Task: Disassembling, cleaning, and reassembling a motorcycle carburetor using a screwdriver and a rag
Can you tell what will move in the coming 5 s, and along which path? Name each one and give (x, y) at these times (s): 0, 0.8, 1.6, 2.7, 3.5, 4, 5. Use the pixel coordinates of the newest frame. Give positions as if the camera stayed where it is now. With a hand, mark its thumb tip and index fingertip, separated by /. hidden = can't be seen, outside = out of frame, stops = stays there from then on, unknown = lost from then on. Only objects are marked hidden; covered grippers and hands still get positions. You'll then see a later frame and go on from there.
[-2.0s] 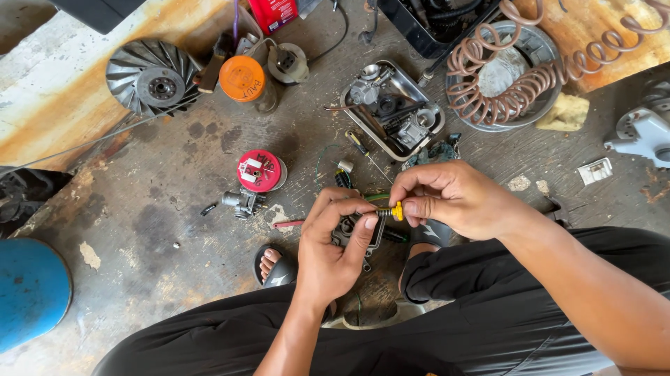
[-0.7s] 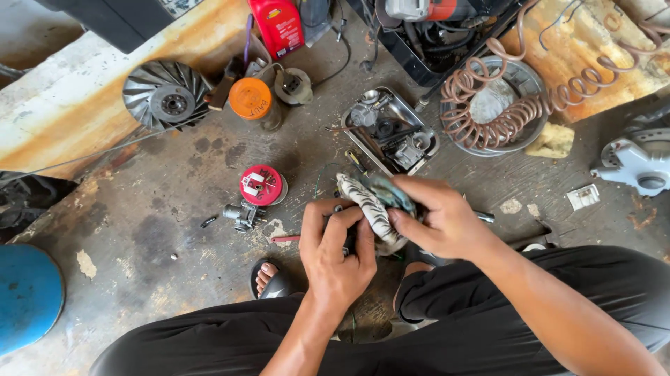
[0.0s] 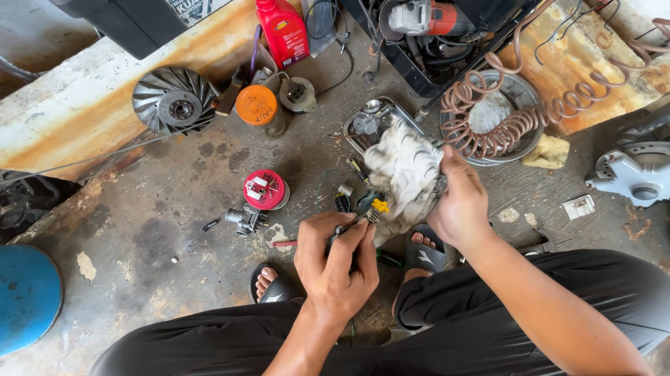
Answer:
yellow-knob screw with spring: (377, 210) (379, 216) hidden hidden hidden (381, 220) (383, 174)
stained patterned rag: (404, 178) (414, 185) (384, 213) (384, 217) (400, 233) (398, 235) (391, 200)
dark metal carburetor float bowl: (340, 233) (344, 242) (350, 237) (355, 234) (370, 236) (366, 241) (311, 224)
left hand: (367, 225)/(363, 223) (371, 228)/(368, 228) (376, 224)/(375, 221) (371, 227)/(376, 220) (382, 225)/(389, 220) (384, 223)/(381, 213) (320, 233)/(303, 210)
right hand: (449, 155)/(427, 154) (462, 149)/(422, 142) (393, 223)/(378, 204) (391, 225)/(379, 209) (401, 209)/(401, 222) (394, 208)/(384, 219) (394, 162)/(397, 167)

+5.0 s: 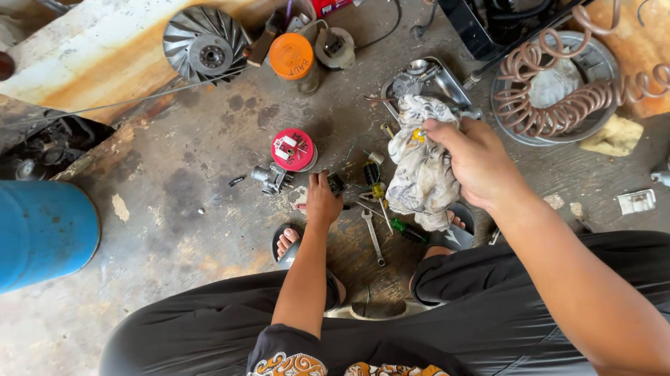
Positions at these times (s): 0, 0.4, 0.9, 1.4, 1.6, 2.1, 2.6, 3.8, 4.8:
yellow-knob screw with spring: (418, 136) (401, 132) (396, 132) (430, 141) (440, 141) (444, 147) (430, 148) (448, 170) (444, 168)
stained patterned rag: (423, 165) (407, 161) (406, 160) (439, 175) (444, 180) (483, 164) (461, 175) (469, 168) (478, 163)
dark metal carburetor float bowl: (334, 185) (336, 185) (349, 197) stops
left hand: (343, 196)/(327, 171) (344, 201)/(326, 173) (352, 198)/(320, 171) (433, 152)/(453, 126) (452, 145)/(475, 135) (430, 152)/(442, 141) (416, 164)/(426, 143) (430, 176)/(434, 171) (422, 173)/(429, 153)
right hand: (432, 123)/(435, 129) (416, 123)/(418, 134) (408, 119)/(407, 130) (437, 123)/(425, 142) (454, 120)/(431, 139) (503, 124)/(513, 64) (488, 140)/(463, 111) (463, 163)/(477, 161) (459, 180)/(476, 161)

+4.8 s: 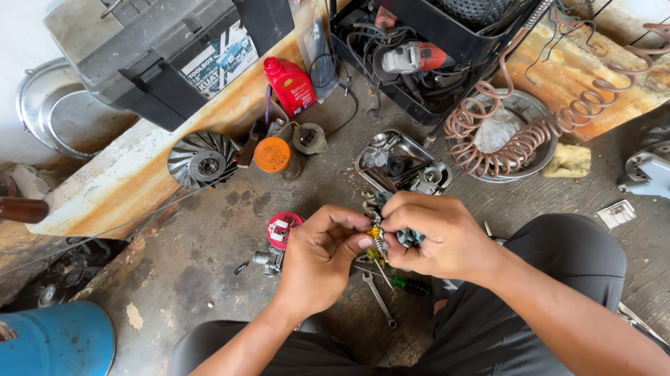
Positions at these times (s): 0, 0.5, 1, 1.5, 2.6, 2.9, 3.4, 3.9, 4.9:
yellow-knob screw with spring: (377, 237) (381, 236) (371, 222) (377, 227) (370, 225) (368, 221) (367, 219) (372, 223) (372, 227)
stained patterned rag: (398, 230) (400, 256) (394, 244) (398, 233) (394, 259) (395, 240) (394, 244) (393, 241) (400, 228)
left hand: (366, 243)/(364, 227) (370, 240)/(367, 230) (369, 236)/(365, 213) (368, 234)/(369, 220) (363, 235)/(345, 215) (362, 231)/(353, 205) (359, 229)/(359, 215) (363, 232)/(362, 221) (362, 236)/(358, 219)
right hand: (390, 244)/(392, 229) (399, 208)/(391, 212) (389, 215)/(386, 215) (390, 233)/(388, 218) (388, 227)/(367, 214) (388, 224)/(378, 207) (387, 223)/(377, 208) (384, 235)/(383, 214) (399, 231)/(384, 204)

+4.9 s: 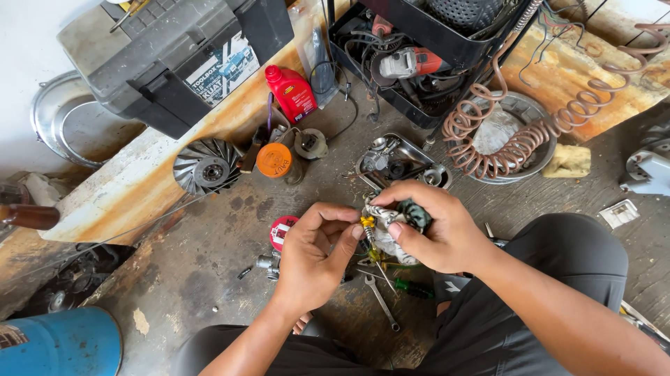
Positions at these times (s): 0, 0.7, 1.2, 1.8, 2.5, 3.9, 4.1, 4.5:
yellow-knob screw with spring: (368, 227) (362, 219) (368, 224) (369, 227) (381, 234) hidden hidden (364, 220)
stained patterned rag: (396, 228) (385, 238) (395, 247) (393, 231) (398, 245) (388, 231) (382, 225) (386, 239)
left hand: (359, 236)/(355, 219) (356, 229)/(355, 212) (361, 229)/(364, 219) (360, 231)/(363, 222) (373, 232)/(376, 225) (351, 214)/(354, 207) (351, 214)/(356, 209) (375, 223)/(355, 197)
right hand: (395, 230)/(380, 204) (380, 212)/(363, 204) (385, 218)/(379, 221) (379, 228)/(377, 222) (407, 199)/(393, 198) (395, 209)/(368, 203) (380, 215)/(364, 206) (382, 207)/(375, 212)

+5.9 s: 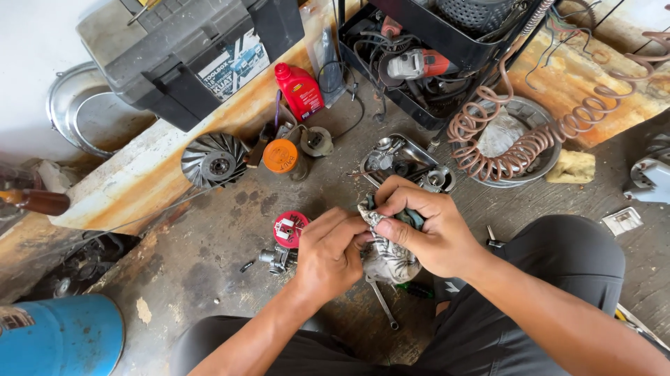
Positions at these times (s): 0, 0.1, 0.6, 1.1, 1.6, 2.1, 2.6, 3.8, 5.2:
yellow-knob screw with spring: hidden hidden (377, 229) (364, 213) (352, 198) (325, 222) (320, 219) hidden (338, 245)
stained patterned rag: (389, 242) (387, 243) (409, 225) (388, 246) (376, 238) (419, 198) (432, 196) stops
silver carburetor body: (276, 259) (276, 259) (276, 259) (276, 259) (276, 259) hidden hidden (266, 265) (295, 236)
left hand: (373, 225)/(370, 232) (372, 226)/(370, 231) (370, 224)/(371, 222) (369, 218)/(357, 214) (350, 211)/(343, 203) (308, 229)/(309, 222) (305, 226)/(303, 223) (275, 275)/(249, 265) (250, 235)/(306, 191)
right hand: (379, 226)/(381, 223) (379, 224)/(381, 221) (404, 215)/(379, 198) (376, 225)/(368, 217) (357, 202)/(351, 195) (418, 188)/(415, 184) (317, 225)/(304, 217) (324, 228)/(316, 222) (351, 248)/(344, 235)

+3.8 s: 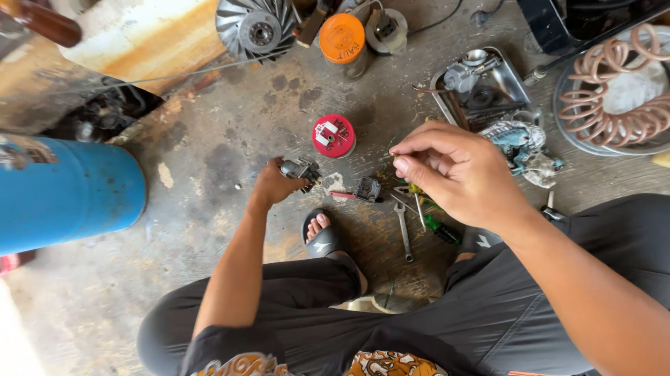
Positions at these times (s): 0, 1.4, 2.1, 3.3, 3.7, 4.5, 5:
yellow-knob screw with spring: hidden (437, 202) (421, 199) (418, 185) (415, 188) stops
silver carburetor body: (299, 172) (370, 171) (375, 191) (376, 186) (361, 183) (361, 189) (356, 188)
left hand: (305, 184)/(280, 165) (314, 150)/(395, 111) (354, 220)/(349, 119) (358, 219)/(345, 121) (338, 213)/(327, 122) (344, 231)/(317, 140) (336, 227)/(312, 143)
right hand: (403, 165)/(395, 155) (448, 210)/(453, 194) (434, 209)/(436, 195) (429, 206)/(434, 176) (427, 197)/(425, 174) (418, 199)/(425, 189) (417, 197)/(423, 195)

